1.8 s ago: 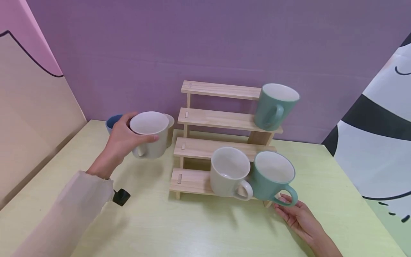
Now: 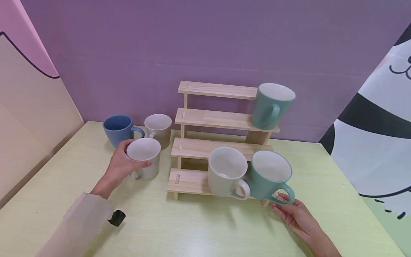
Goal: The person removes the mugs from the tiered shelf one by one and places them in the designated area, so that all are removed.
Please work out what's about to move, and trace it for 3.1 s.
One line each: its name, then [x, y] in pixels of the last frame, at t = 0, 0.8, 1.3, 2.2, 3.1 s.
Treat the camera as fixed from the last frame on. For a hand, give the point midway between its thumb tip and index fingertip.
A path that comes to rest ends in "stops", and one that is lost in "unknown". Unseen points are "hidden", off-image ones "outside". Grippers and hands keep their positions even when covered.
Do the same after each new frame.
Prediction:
left hand: [152, 150] [151, 149] [157, 133] [204, 108] [239, 94]

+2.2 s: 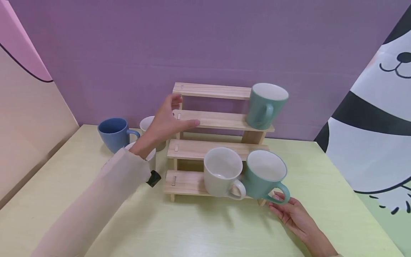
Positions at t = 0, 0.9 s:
left hand: [198, 109] [233, 94]

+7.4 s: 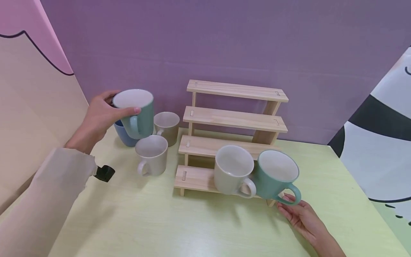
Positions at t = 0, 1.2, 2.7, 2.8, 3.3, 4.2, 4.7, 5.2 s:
tall teal mug: [136, 114] [115, 131] [116, 151] stops
left hand: [143, 102] [120, 123] [121, 141] [122, 142] [122, 143] [120, 136] [123, 127] [143, 127]

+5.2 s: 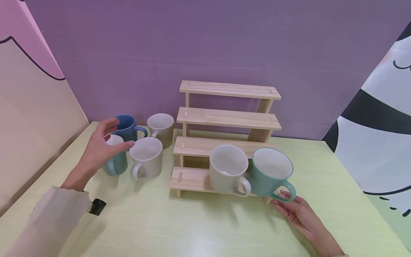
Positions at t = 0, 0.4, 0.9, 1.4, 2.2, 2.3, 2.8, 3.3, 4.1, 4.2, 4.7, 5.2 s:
wide white mug: [229, 169] [229, 169] [229, 169] [229, 169] [229, 169] [229, 169] [229, 169] [229, 169] [222, 170] [219, 170] [201, 171] [182, 172]
left hand: [136, 129] [153, 131] [171, 137] [186, 143] [208, 152] [211, 152] [225, 157] [231, 160] [226, 161] [223, 161] [206, 162] [187, 163]

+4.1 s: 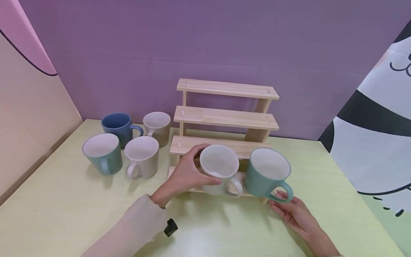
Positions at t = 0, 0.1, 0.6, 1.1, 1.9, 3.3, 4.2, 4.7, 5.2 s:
wide white mug: [219, 170] [216, 170] [198, 171] [178, 172] [140, 175] [77, 186] [72, 188] stops
left hand: [223, 162] [221, 162] [203, 162] [184, 164] [148, 167] [85, 179] [80, 182] [78, 184] [73, 180]

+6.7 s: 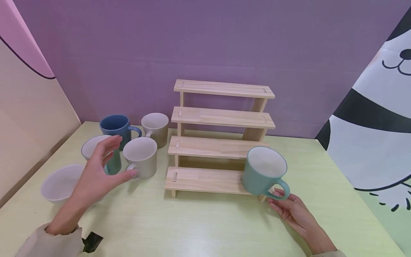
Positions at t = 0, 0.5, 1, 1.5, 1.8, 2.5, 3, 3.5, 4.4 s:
left hand: [139, 152] [165, 152] [186, 152] [208, 154] [219, 155] [243, 158] [256, 159] [267, 164] [273, 161]

